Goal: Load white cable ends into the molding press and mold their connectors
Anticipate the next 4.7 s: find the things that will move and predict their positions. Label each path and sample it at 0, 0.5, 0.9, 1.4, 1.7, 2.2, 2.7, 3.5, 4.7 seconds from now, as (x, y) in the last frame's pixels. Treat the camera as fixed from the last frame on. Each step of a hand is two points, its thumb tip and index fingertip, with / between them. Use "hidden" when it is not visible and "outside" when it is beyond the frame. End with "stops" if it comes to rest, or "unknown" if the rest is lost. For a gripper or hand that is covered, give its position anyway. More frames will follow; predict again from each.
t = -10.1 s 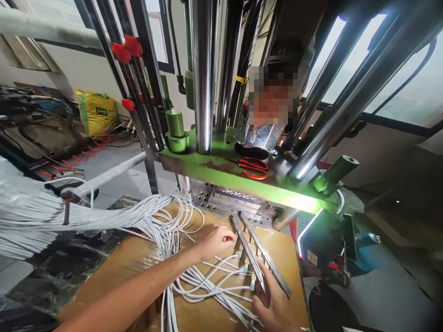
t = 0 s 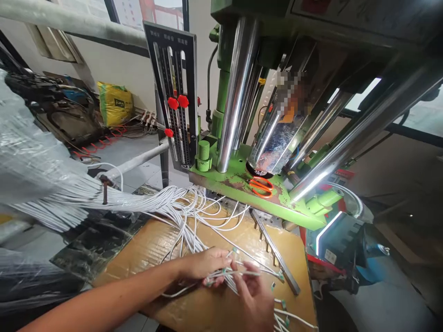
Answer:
metal jig bar with brass pins: (275, 251) (275, 251) (275, 251) (273, 246) (265, 251) (248, 253) stops
bunch of white cables: (221, 274) (225, 268) (230, 273) (225, 273) (222, 279) (211, 266) (211, 264) (225, 271) (225, 271)
left hand: (239, 259)/(235, 273) (235, 279)/(242, 276) (236, 282)/(244, 282) (239, 268)/(235, 273) (238, 282)/(241, 291) (234, 289)/(248, 292) (237, 288)/(249, 291) (233, 266)/(242, 268) (234, 266)/(248, 266)
right hand: (239, 272)/(242, 262) (233, 269)/(240, 243) (258, 269)/(248, 265) (288, 270)/(284, 262) (271, 278)/(264, 265) (248, 282)/(251, 257) (248, 283)/(249, 260) (243, 284)/(248, 260) (243, 285)/(248, 259)

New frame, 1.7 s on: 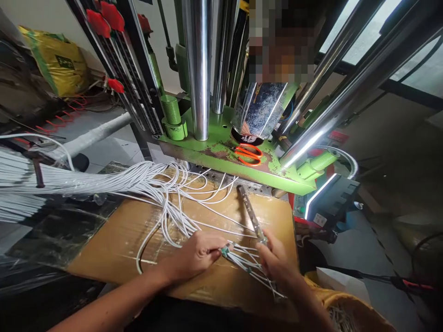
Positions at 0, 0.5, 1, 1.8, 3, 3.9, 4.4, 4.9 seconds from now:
metal jig bar with brass pins: (253, 219) (236, 223) (235, 224) (237, 225) (236, 224) (236, 223) (237, 222) (241, 223)
bunch of white cables: (211, 247) (199, 237) (198, 236) (211, 238) stops
small set of white cables: hidden hidden hidden (220, 239) (222, 240) (216, 226) (218, 228) (220, 222)
left hand: (226, 250)/(229, 256) (222, 256)/(237, 256) (224, 255)/(237, 256) (221, 236)/(230, 236) (221, 236)/(236, 234) (217, 218)/(229, 222) (214, 222)/(230, 220) (224, 208)/(230, 210)
right hand: (259, 242)/(252, 231) (237, 247)/(240, 225) (237, 248)/(238, 228) (231, 250)/(238, 228) (232, 251)/(237, 227) (231, 247)/(237, 225) (232, 249)/(235, 225) (238, 248)/(242, 224)

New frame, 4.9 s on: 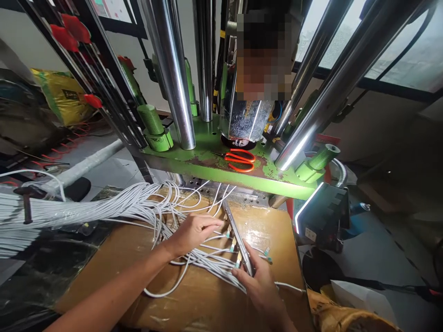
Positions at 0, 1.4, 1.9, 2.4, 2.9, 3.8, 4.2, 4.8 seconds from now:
metal jig bar with brass pins: hidden hidden hidden hidden (242, 211) (258, 223) (255, 218) (262, 226)
small set of white cables: (211, 202) (212, 181) (219, 182) (206, 175) (206, 214) (147, 247) (110, 158) hidden
left hand: (218, 225)/(224, 226) (207, 192)/(210, 184) (220, 193)/(216, 188) (217, 184)/(217, 186) (210, 216)/(214, 220) (173, 247)/(166, 272) (109, 163)/(101, 165) (221, 222)/(221, 217)
right hand: (235, 268)/(240, 239) (258, 215)/(257, 218) unknown

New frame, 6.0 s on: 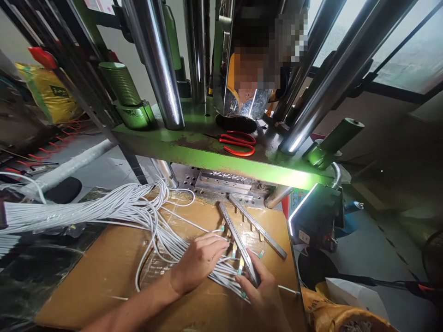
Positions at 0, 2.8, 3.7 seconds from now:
small set of white cables: (216, 242) (208, 199) (211, 214)
left hand: (224, 246)/(231, 249) (209, 176)/(212, 178) (227, 188)/(228, 190)
right hand: (241, 277)/(244, 252) (231, 183)/(229, 180) (248, 185)/(247, 185)

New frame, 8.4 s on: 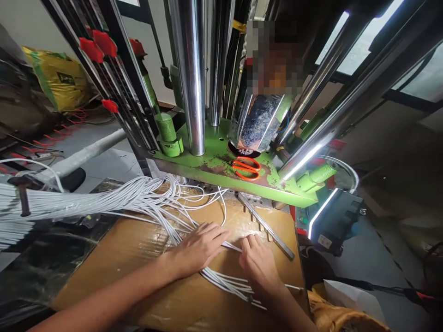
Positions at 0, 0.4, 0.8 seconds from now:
bunch of white cables: (215, 263) (221, 268) (215, 287)
left hand: (220, 248)/(231, 239) (216, 267)/(219, 269) (227, 304)/(217, 327)
right hand: (248, 248)/(243, 250) (253, 269)/(247, 269) (248, 296)/(243, 294)

